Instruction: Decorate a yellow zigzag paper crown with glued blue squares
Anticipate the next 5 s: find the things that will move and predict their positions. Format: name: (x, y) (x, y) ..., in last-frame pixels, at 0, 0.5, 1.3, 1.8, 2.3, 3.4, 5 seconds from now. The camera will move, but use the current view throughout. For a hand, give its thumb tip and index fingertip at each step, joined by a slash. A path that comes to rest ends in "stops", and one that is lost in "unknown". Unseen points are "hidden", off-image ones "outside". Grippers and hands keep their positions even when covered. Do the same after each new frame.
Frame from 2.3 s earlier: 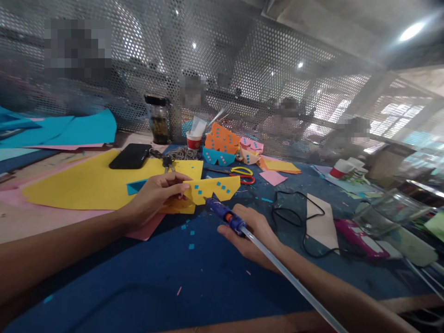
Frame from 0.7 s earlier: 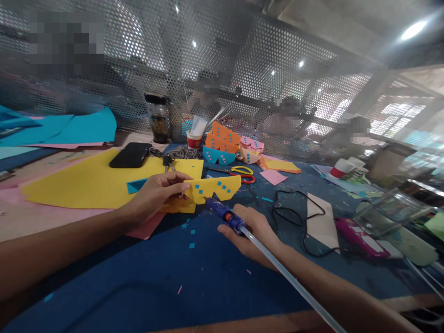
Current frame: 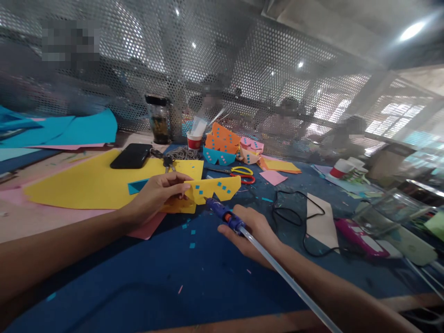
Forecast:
blue hot glue gun: (227, 216) (227, 216) (227, 216) (240, 209) (251, 209) (225, 227) (235, 213)
small blue paper square: hidden hidden hidden hidden hidden (191, 227) (208, 195)
right hand: (221, 226)/(236, 230) (221, 227)/(237, 230) (222, 226)/(237, 229) (226, 223)/(235, 225) (231, 220)/(235, 220) (221, 248)/(228, 242) (228, 226)/(240, 229)

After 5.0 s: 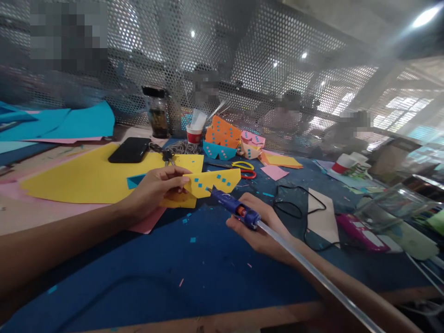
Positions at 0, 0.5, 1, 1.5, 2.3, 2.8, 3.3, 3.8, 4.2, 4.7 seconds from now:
blue hot glue gun: (236, 208) (229, 212) (227, 211) (227, 212) (225, 213) (252, 202) (264, 174) (263, 176) (261, 180) (262, 182)
right hand: (228, 221)/(240, 224) (224, 223)/(233, 223) (223, 223)/(232, 222) (224, 224)/(232, 221) (222, 225)/(231, 223) (240, 207)/(242, 204) (262, 184)/(262, 178) (265, 187)/(266, 177) (262, 190)/(266, 181) (262, 192)/(267, 184)

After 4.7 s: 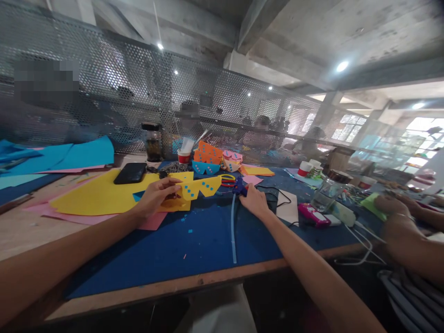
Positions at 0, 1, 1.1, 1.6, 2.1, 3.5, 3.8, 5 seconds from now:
blue hot glue gun: (240, 187) (242, 190) (242, 190) (241, 192) hidden (254, 196) (254, 196) hidden
right hand: (242, 195)/(245, 190) (245, 197)/(249, 192) (245, 197)/(249, 192) (247, 198)/(251, 192) (224, 173)/(221, 182) (223, 179)/(224, 179) stops

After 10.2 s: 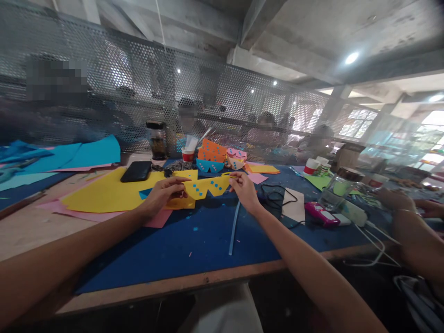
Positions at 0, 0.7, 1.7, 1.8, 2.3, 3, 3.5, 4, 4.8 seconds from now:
left hand: (187, 187)/(190, 181) (189, 187)/(189, 182) (192, 190)/(187, 186) (192, 190)/(188, 187) (193, 191)/(188, 192) stops

